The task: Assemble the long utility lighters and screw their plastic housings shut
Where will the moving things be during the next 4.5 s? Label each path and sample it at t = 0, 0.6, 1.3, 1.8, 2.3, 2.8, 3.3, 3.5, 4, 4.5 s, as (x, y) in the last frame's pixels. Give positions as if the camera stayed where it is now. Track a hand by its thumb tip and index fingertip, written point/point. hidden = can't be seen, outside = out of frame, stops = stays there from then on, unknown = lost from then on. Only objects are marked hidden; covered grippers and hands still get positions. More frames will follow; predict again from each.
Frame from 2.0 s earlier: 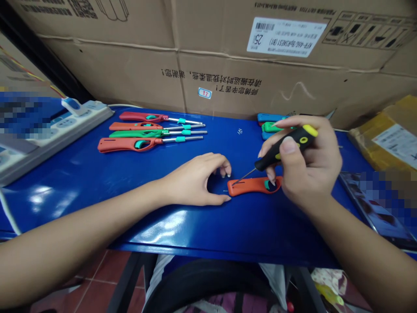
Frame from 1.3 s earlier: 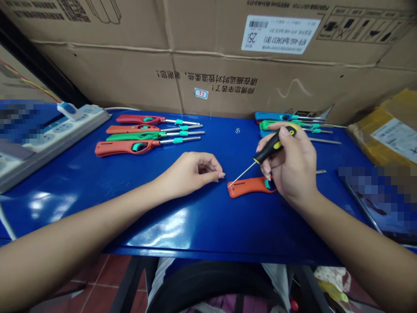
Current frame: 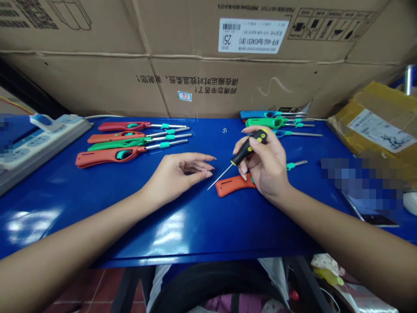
black and yellow screwdriver: (245, 150) (254, 146) (255, 148) (254, 149) (251, 150) (266, 148) (258, 153) (255, 153) (243, 151) (244, 153)
tiny metal screw: hidden (211, 177) (211, 178) (211, 177) (211, 180) (220, 186) (220, 187) (220, 188) hidden hidden
left hand: (215, 175)/(215, 160) (213, 179)/(218, 163) (215, 178)/(217, 164) (214, 178)/(217, 165) (214, 183)/(219, 168) (222, 200)/(227, 178) (224, 202)/(230, 180) (225, 201)/(228, 180) (226, 199)/(230, 180) (227, 200)/(233, 182)
right hand: (248, 138)/(249, 135) (257, 137)/(260, 129) (259, 139)/(263, 130) (254, 140)/(261, 132) (247, 147)/(253, 136) (264, 137)/(269, 126) (250, 150)/(252, 134) (243, 154)/(245, 138) (238, 164)/(239, 123) (239, 164)/(235, 125)

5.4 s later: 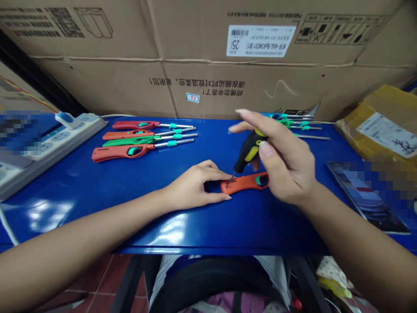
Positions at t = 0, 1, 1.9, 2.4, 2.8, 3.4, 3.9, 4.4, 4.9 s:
black and yellow screwdriver: (249, 150) (256, 157) (246, 158) (254, 159) (249, 154) (252, 155) (242, 155) (245, 158) (245, 152)
right hand: (251, 153)/(236, 125) (249, 159)/(243, 138) (246, 162)/(229, 139) (245, 158)/(233, 135) (242, 159)/(234, 135) (246, 159)/(235, 133) (243, 159)/(230, 137) (239, 163)/(229, 136) (249, 153)/(231, 138)

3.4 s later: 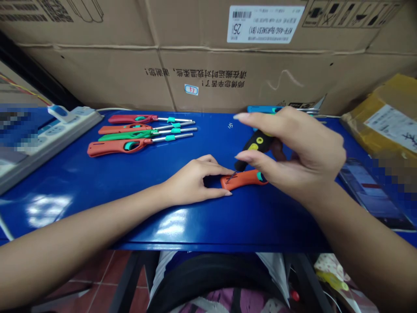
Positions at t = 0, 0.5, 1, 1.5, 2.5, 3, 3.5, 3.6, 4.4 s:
orange utility lighter: (251, 177) (252, 178) (251, 178) (251, 176) (222, 164) (213, 142) (215, 153) stops
left hand: (231, 196)/(237, 177) (231, 196)/(237, 176) (231, 195)/(236, 177) (228, 193)/(233, 177) (205, 166)/(208, 162) (196, 141)/(201, 143) (210, 148)/(199, 165) (211, 147)/(196, 167) (207, 155)/(208, 160)
right hand: (247, 152)/(234, 123) (243, 152)/(229, 127) (239, 156)/(228, 126) (251, 146)/(230, 129) (247, 145)/(238, 141) (259, 147)/(255, 151) (242, 163)/(238, 160) (241, 161)/(239, 161) (240, 159)/(238, 160)

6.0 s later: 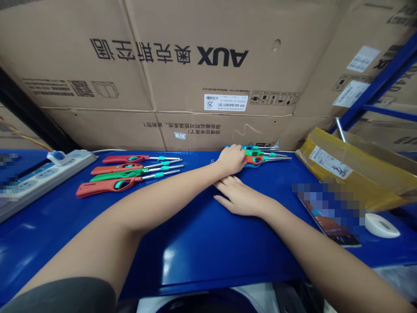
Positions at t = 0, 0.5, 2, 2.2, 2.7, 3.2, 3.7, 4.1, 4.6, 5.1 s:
red-orange utility lighter: (114, 185) (114, 185) (181, 203) (185, 204) (202, 204) (199, 204) (199, 208) stops
green lighter trigger: hidden hidden hidden (188, 204) (208, 204) (208, 199) (206, 209) stops
left hand: (245, 162)/(242, 157) (244, 162)/(238, 158) (191, 209)/(200, 188) (176, 212)/(186, 190) (190, 207)/(192, 197) (189, 201)/(191, 189) (188, 196)/(190, 193) (192, 198)/(193, 196) (195, 197)/(194, 192) (196, 199)/(197, 192)
right hand: (216, 198)/(206, 182) (215, 198)/(206, 181) (207, 207)/(206, 197) (216, 213)/(219, 212) (212, 213)/(215, 204) (211, 208)/(210, 196) (209, 202)/(206, 192) (208, 202)/(206, 192) (205, 202)/(206, 193) (204, 205)/(215, 196)

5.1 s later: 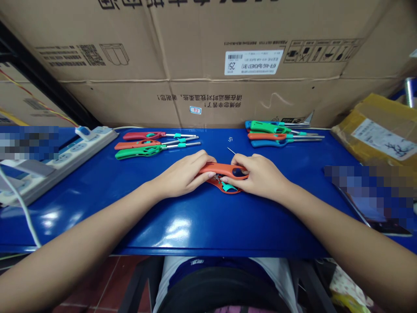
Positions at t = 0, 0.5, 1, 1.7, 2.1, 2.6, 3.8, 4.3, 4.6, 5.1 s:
orange lighter housing half: (222, 170) (221, 170) (215, 150) (218, 202) stops
left hand: (216, 174)/(216, 168) (213, 173)/(213, 171) (200, 153)/(192, 166) (212, 180)/(209, 180) (215, 183)/(214, 176) (216, 178)/(215, 176) (207, 177)/(203, 174) (211, 184)/(212, 179) (209, 181)/(213, 176) (209, 181)/(212, 174)
right hand: (223, 181)/(235, 173) (224, 179)/(227, 175) (233, 162)/(236, 137) (233, 181)/(233, 182) (230, 182)/(232, 182) (227, 182)/(232, 181) (236, 180)/(247, 180) (234, 184)/(244, 184) (238, 186)/(237, 185) (236, 182)/(236, 181)

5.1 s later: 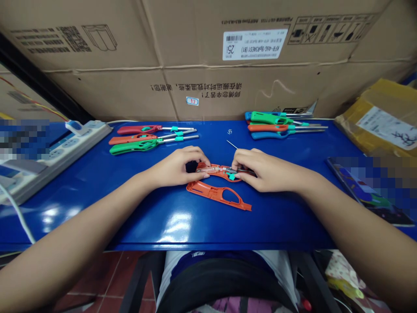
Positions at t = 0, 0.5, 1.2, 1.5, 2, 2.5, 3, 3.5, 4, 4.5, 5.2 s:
red-orange utility lighter: (223, 172) (221, 169) (224, 165) (223, 164) (223, 164) (223, 164) (221, 158) (221, 154) stops
orange lighter housing half: (218, 194) (218, 194) (216, 194) (218, 187) (215, 178) (216, 187) (217, 185) (216, 185) (216, 180) stops
lighter nozzle and fuel tank assembly: (226, 170) (224, 168) (234, 175) (237, 170) (229, 185) (228, 181) stops
green lighter trigger: (232, 177) (226, 177) (226, 177) (226, 177) (226, 177) (226, 177) (229, 167) (231, 164) stops
left hand: (208, 176)/(210, 168) (210, 172)/(210, 166) (209, 194)/(211, 180) (210, 191)/(208, 184) (210, 186)/(203, 178) (209, 195)/(212, 182) (210, 193)/(213, 184) (210, 192)/(211, 183) (209, 188)/(212, 179) (210, 189)/(212, 180) (212, 182)/(212, 180)
right hand: (236, 175)/(235, 175) (232, 178)/(237, 175) (256, 179)/(255, 177) (253, 171)/(256, 171) (249, 184)/(251, 182) (240, 186)/(241, 183) (239, 182)/(228, 174) (251, 181)/(248, 181) (256, 184)/(253, 186) (251, 181)/(251, 186) (238, 183)/(235, 181)

